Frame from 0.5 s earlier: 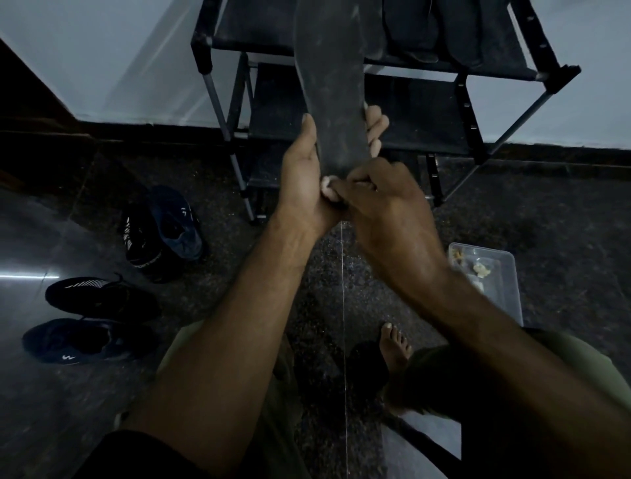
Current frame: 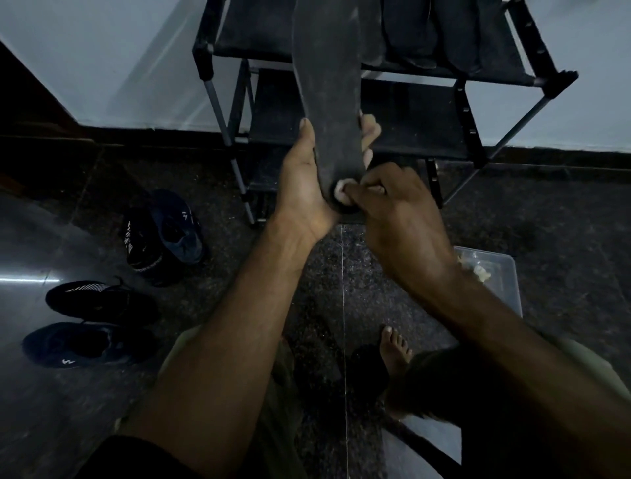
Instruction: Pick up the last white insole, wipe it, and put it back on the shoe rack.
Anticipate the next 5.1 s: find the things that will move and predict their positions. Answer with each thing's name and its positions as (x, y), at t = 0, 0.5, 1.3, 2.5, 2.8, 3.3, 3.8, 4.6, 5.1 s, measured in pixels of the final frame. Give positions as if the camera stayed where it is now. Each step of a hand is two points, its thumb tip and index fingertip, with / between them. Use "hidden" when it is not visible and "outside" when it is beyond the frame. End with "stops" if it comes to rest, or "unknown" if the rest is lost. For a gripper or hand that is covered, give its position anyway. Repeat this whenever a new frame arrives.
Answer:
light grey insole: hidden (323, 83) (320, 80) (321, 86) (317, 87) (337, 84) (346, 81) (364, 86) (346, 141)
crumpled white wipe: (344, 192) (345, 193) (323, 193) (354, 160) (346, 191) (324, 163) (328, 142) (350, 143) (336, 189)
right hand: (355, 194)/(351, 188) (358, 196)/(352, 189) (328, 194)/(322, 192) (365, 160)/(362, 161) (352, 194)/(350, 191) (342, 167)/(330, 158) (337, 136)/(334, 140) (357, 153)/(357, 136) (341, 198)/(340, 181)

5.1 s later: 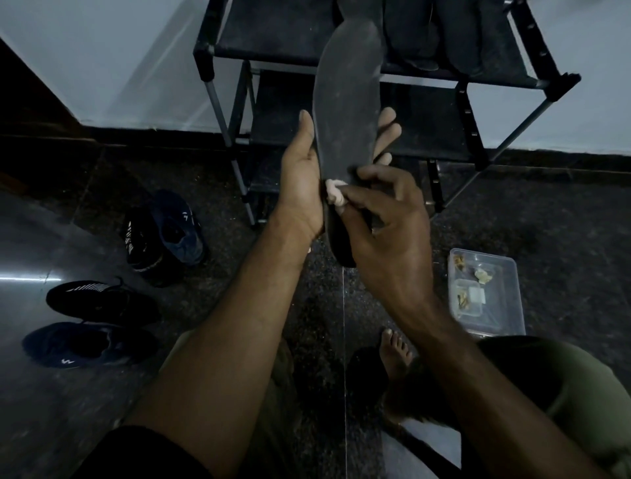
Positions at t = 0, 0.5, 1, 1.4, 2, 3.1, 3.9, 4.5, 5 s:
light grey insole: (346, 143) (351, 144) (360, 155) (356, 153) (365, 165) (355, 177) (366, 190) (361, 192) (360, 196)
crumpled white wipe: (335, 192) (322, 126) (328, 112) (324, 120) (337, 83) (378, 126) (393, 112) (400, 103) (414, 61)
left hand: (312, 116)/(380, 123) (318, 125)/(366, 127) (329, 127)/(373, 128) (325, 128)/(371, 133) (338, 132)/(383, 142) (331, 120)/(383, 133) (369, 144)/(399, 161) (368, 147)/(397, 164) (370, 152)/(400, 172)
right hand: (341, 200)/(340, 183) (338, 133)/(328, 132) (339, 111)/(327, 113) (334, 117)/(322, 118) (344, 77)/(334, 87) (380, 135)/(375, 121) (394, 116)/(390, 109) (400, 110)/(396, 99) (407, 72)/(402, 71)

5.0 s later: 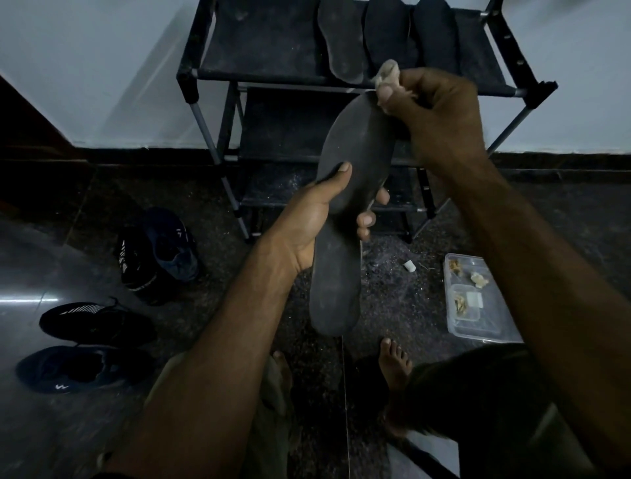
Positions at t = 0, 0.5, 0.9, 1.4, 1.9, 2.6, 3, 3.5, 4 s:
light grey insole: (344, 211) (355, 218) (335, 204) (308, 184) (304, 93) (295, 53) (287, 44) (285, 33) (287, 32)
crumpled white wipe: (388, 79) (417, 73) (422, 110) (352, 200) (340, 106) (310, 71) (306, 62) (302, 54) (350, 56)
left hand: (352, 169)/(382, 187) (366, 176)/(395, 201) (296, 141)/(372, 166) (251, 142)/(323, 145) (293, 114)/(314, 114) (265, 67)/(267, 71) (277, 81)/(265, 74) (278, 68)/(278, 76) (312, 95)/(326, 115)
right hand: (383, 90)/(378, 89) (409, 71)/(404, 104) (414, 113)/(406, 122) (340, 207)/(341, 196) (325, 114)/(331, 106) (301, 76)/(303, 74) (300, 70)/(302, 69) (297, 61)/(299, 62) (344, 62)/(345, 64)

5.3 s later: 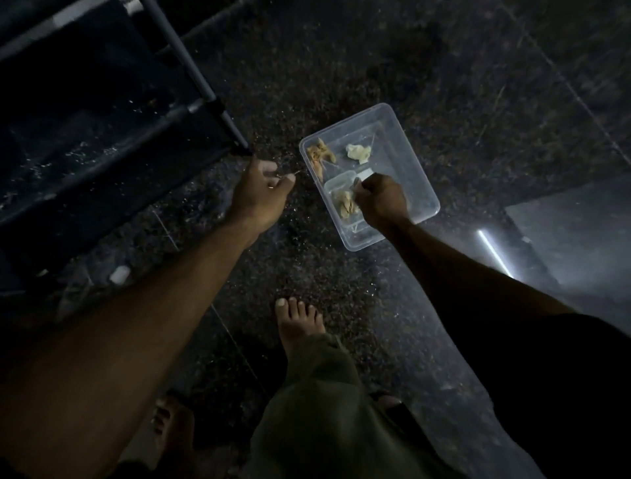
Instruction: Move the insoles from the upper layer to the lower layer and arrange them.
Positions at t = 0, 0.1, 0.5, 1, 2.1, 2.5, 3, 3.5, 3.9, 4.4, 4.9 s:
left hand: (291, 172)/(277, 165) (290, 177)/(277, 170) (281, 178)/(269, 170) outside unknown
right hand: (357, 185)/(357, 196) (360, 199)/(359, 196) (353, 190)/(357, 185) (250, 116)/(241, 132) unknown

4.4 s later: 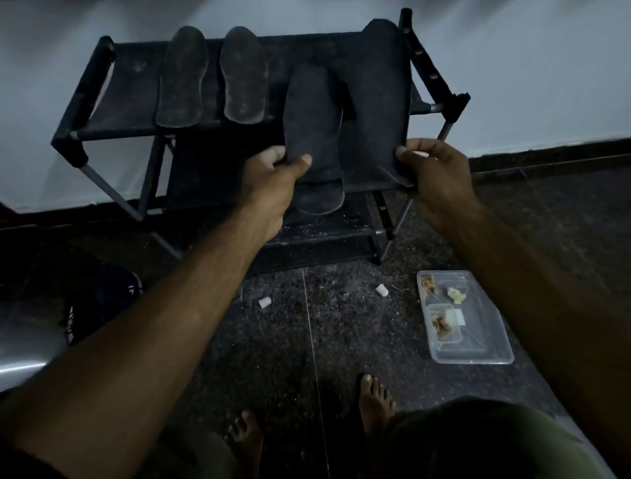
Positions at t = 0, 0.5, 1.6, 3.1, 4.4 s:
black insole: (314, 139) (310, 228) (313, 158) (313, 155) (302, 159)
black insole: (383, 104) (375, 216) (351, 155) (349, 152) (339, 155)
left hand: (309, 158)/(305, 152) (308, 248)/(306, 242) (311, 165)/(311, 164) (302, 167)/(300, 165) (232, 136)/(237, 145)
right hand: (399, 153)/(405, 152) (397, 249)/(398, 248) (362, 163)/(363, 168) (359, 164)/(368, 169) (348, 137)/(348, 164)

